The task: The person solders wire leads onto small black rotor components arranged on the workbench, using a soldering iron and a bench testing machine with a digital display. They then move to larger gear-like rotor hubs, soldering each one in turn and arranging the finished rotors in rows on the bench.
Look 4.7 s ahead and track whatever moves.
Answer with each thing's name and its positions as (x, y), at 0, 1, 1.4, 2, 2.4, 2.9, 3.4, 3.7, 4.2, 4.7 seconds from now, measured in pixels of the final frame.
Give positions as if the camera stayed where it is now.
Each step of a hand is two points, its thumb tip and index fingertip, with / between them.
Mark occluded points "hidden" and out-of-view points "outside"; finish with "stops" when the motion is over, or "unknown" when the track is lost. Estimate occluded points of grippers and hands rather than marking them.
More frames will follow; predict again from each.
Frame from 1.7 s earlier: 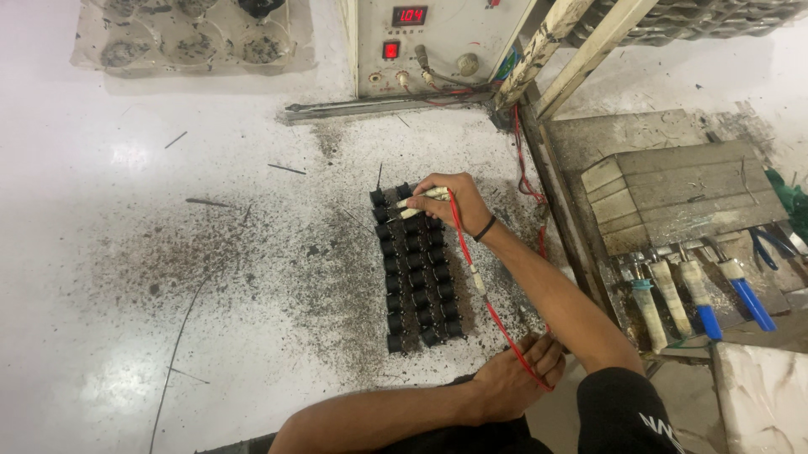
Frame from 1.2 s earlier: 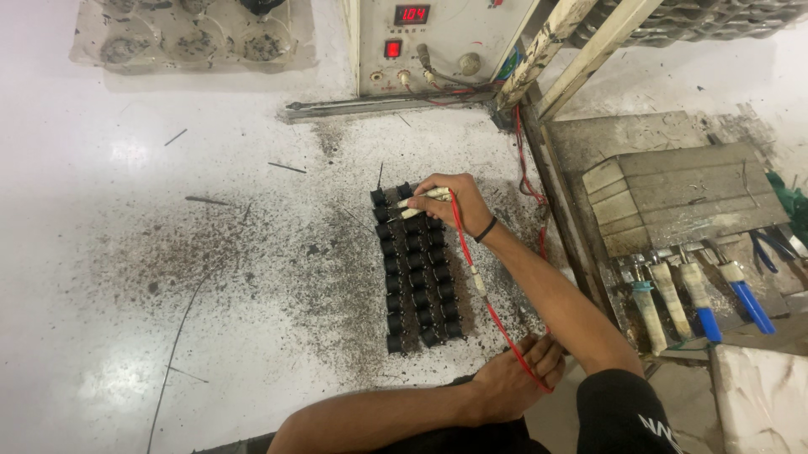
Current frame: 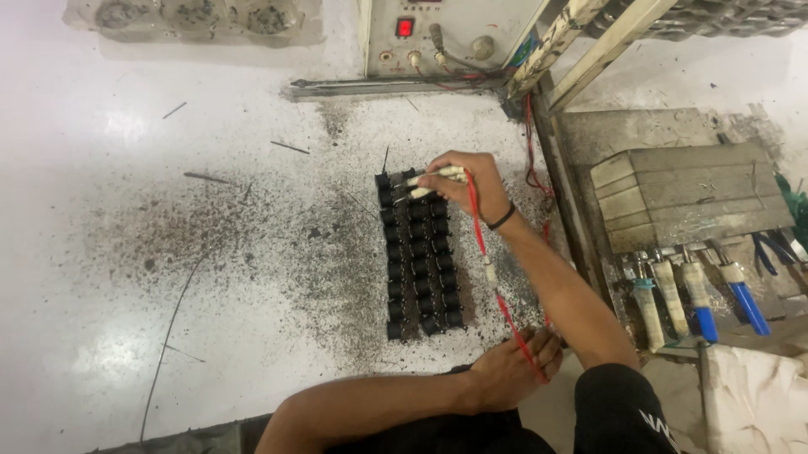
white test probes with red leads: (437, 182) (427, 166) (426, 166) (426, 166) (427, 165) (426, 165) (426, 165) (476, 147) (604, 103) (604, 103)
small black coil: (394, 330) (394, 330) (394, 330) (394, 330) (394, 330) (394, 330) (394, 330) (394, 330) (396, 328) (384, 349)
left hand: (535, 380)/(559, 348) (527, 381)/(555, 347) (528, 380)/(554, 345) (528, 379)/(554, 345) (527, 381)/(553, 346) (527, 380)/(553, 345) (526, 379)/(555, 345) (531, 379)/(554, 340) (404, 354)/(401, 333) (381, 364)/(379, 342)
right hand: (423, 181)/(426, 174) (414, 166)/(417, 165) (411, 167)/(416, 165) (412, 167)/(417, 165) (413, 167)/(418, 165) (411, 166)/(417, 164) (411, 166)/(417, 164) (471, 150)/(473, 143) (655, 153)/(654, 114) (637, 323)/(654, 321)

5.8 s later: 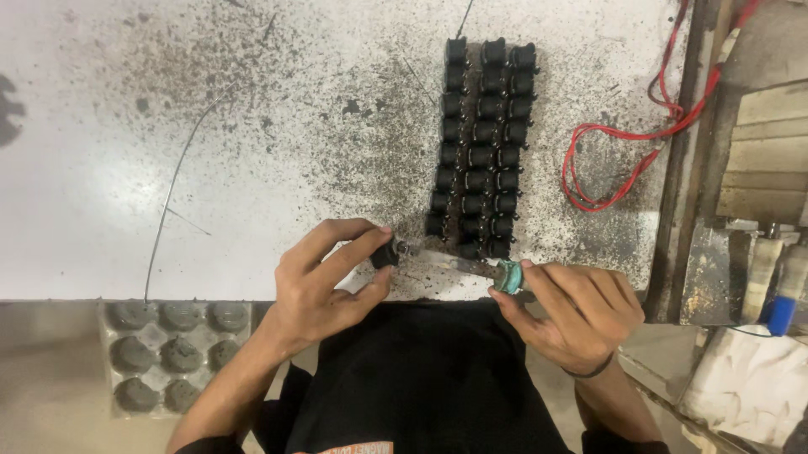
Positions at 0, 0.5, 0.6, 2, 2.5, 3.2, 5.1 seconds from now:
blade tool with teal collar: (502, 274) (503, 270) (503, 270) (519, 258) (519, 249) (545, 214) hidden
small black coil: (385, 251) (386, 251) (385, 249) (386, 220) (388, 217) (369, 182) hidden
left hand: (386, 263)/(384, 231) (379, 265)/(384, 225) (380, 265)/(385, 225) (395, 241)/(371, 207) (398, 238)/(375, 208) (381, 203)/(362, 168) outside
right hand: (498, 285)/(528, 264) (500, 281)/(529, 259) (501, 280)/(530, 258) (512, 265)/(548, 250) (510, 257)/(546, 240) (537, 224)/(572, 213) unknown

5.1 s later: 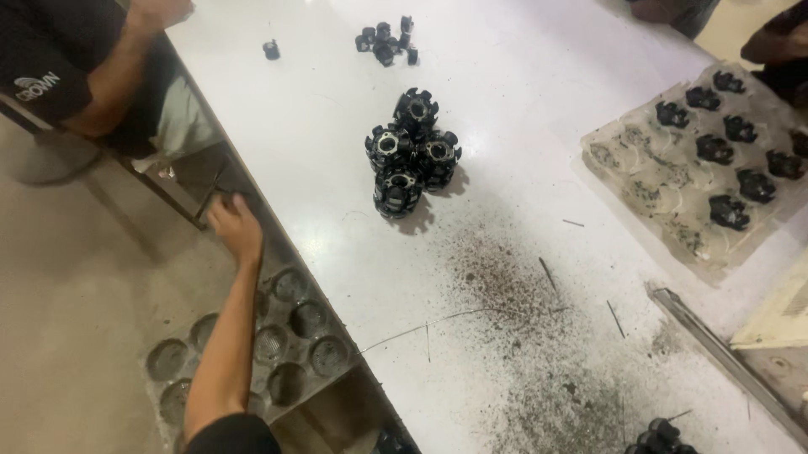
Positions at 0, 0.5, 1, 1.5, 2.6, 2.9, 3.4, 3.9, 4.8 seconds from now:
clear plastic tray: (246, 347) hidden hidden hidden (177, 327) (142, 272) (378, 342) (417, 313) (424, 327)
bunch of small black coils: outside outside (643, 452) (638, 451) (631, 443) (633, 443) (624, 424) (606, 369) (669, 354)
left hand: (251, 194)/(229, 192) (406, 362)/(393, 360) (395, 369)/(382, 371) (376, 352)/(363, 361) (125, 296)/(130, 298) (153, 333)/(137, 321) (606, 442)/(608, 394) (519, 331)/(534, 307) outside

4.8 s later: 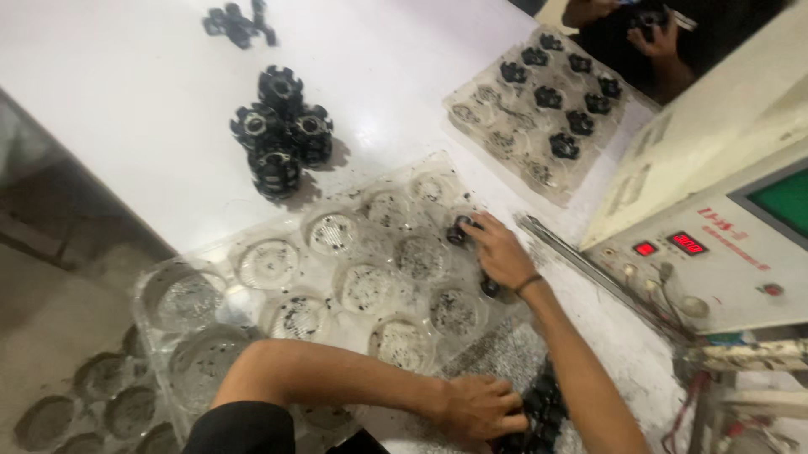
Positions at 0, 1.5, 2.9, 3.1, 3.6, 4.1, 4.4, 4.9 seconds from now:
bunch of small black coils: (461, 231) (489, 217) stops
bunch of small black coils: (515, 429) (459, 180) stops
bunch of small black coils: hidden (534, 414) (494, 296) stops
bunch of small black coils: hidden hidden (534, 318) (449, 248) (447, 242) stops
bunch of small black coils: hidden hidden (556, 426) (556, 426) (560, 433) (441, 334) (435, 327) (435, 327)
bunch of small black coils: hidden hidden outside outside outside outside (464, 414) (363, 235)
bunch of small black coils: hidden hidden outside outside outside outside outside (445, 325)
left hand: (490, 453)/(517, 423) (492, 442)/(508, 423) (457, 220)/(433, 190) (457, 217)/(435, 193) (506, 379)/(493, 332) outside (464, 424)/(470, 403) (386, 232)/(373, 226)
right hand: (486, 245)/(468, 228) (533, 431)/(517, 400) (532, 336)/(521, 312) (462, 266)/(447, 251) outside/(537, 436) (464, 351)/(433, 340) outside (430, 337)/(450, 321)

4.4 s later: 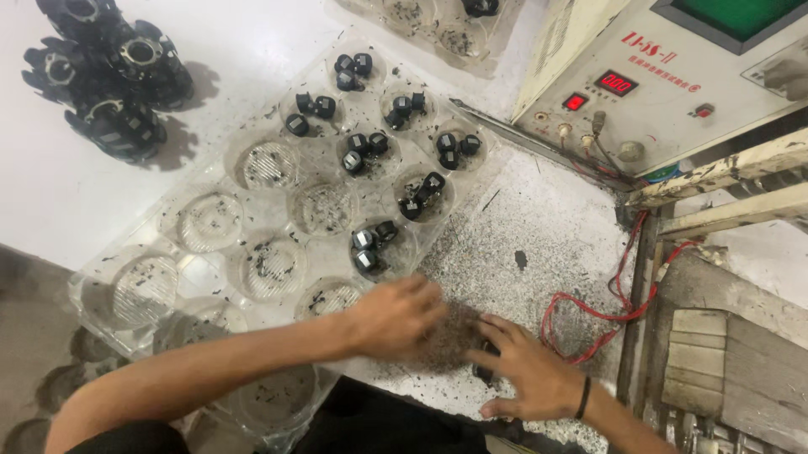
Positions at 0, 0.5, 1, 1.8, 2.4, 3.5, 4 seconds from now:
clear plastic tray: (278, 240) (278, 240) (296, 250) (292, 177) (246, 3) outside outside
bunch of small black coils: (423, 315) (272, 169) (260, 163) (260, 163) (260, 163) (260, 163) hidden
bunch of small black coils: (486, 359) (387, 239) (340, 208) (340, 208) (340, 208) (340, 208) hidden
stack of black rotor hubs: (61, 71) (61, 71) (61, 71) (61, 71) (61, 71) (61, 71) outside
stack of black rotor hubs: outside outside outside outside outside (105, 1) (329, 89)
stack of black rotor hubs: (121, 127) (121, 127) (121, 127) (121, 127) (121, 127) (121, 127) (93, 126)
left hand: (424, 325)/(427, 304) (295, 158)/(280, 155) (165, 361)/(141, 305) (258, 297)/(243, 250) (216, 100)/(229, 51) (135, 7)/(125, 14) (62, 62)/(12, 46)
right hand: (484, 381)/(466, 339) (370, 255)/(387, 233) (434, 204)/(469, 169) (346, 60)/(346, 33) (396, 55)/(399, 15) (365, 67)/(366, 28) (302, 103)/(314, 77)

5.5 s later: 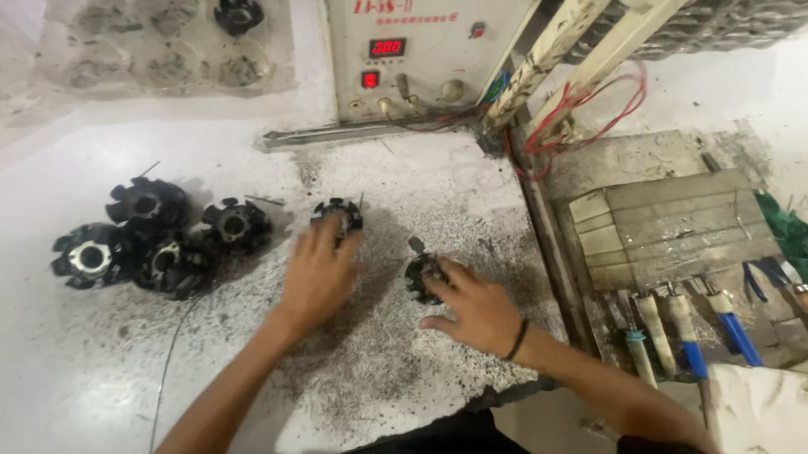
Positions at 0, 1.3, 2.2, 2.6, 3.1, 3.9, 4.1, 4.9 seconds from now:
black gear-like rotor hub: (429, 277) (404, 155) stops
black gear-like rotor hub: (337, 219) (417, 205) stops
black gear-like rotor hub: (236, 227) (283, 226) (428, 255) stops
black gear-like rotor hub: hidden hidden (442, 344) (443, 334) (438, 314) stops
black gear-like rotor hub: (170, 262) (170, 262) (170, 262) (170, 262) (170, 262) (428, 395) (446, 390) (452, 374)
left hand: (368, 271)/(369, 237) (316, 254)/(284, 209) (437, 362)/(444, 309) (427, 281)/(431, 256) (342, 266)/(328, 220) (408, 414)/(424, 389) (426, 351)/(433, 318) (421, 253)/(419, 226)
right hand: (432, 313)/(439, 270) (415, 234)/(421, 214) (441, 287)/(442, 273) (439, 355)/(452, 319) (446, 348)/(455, 324) (448, 348)/(447, 322) (440, 405)/(448, 365) (428, 375)/(453, 335)

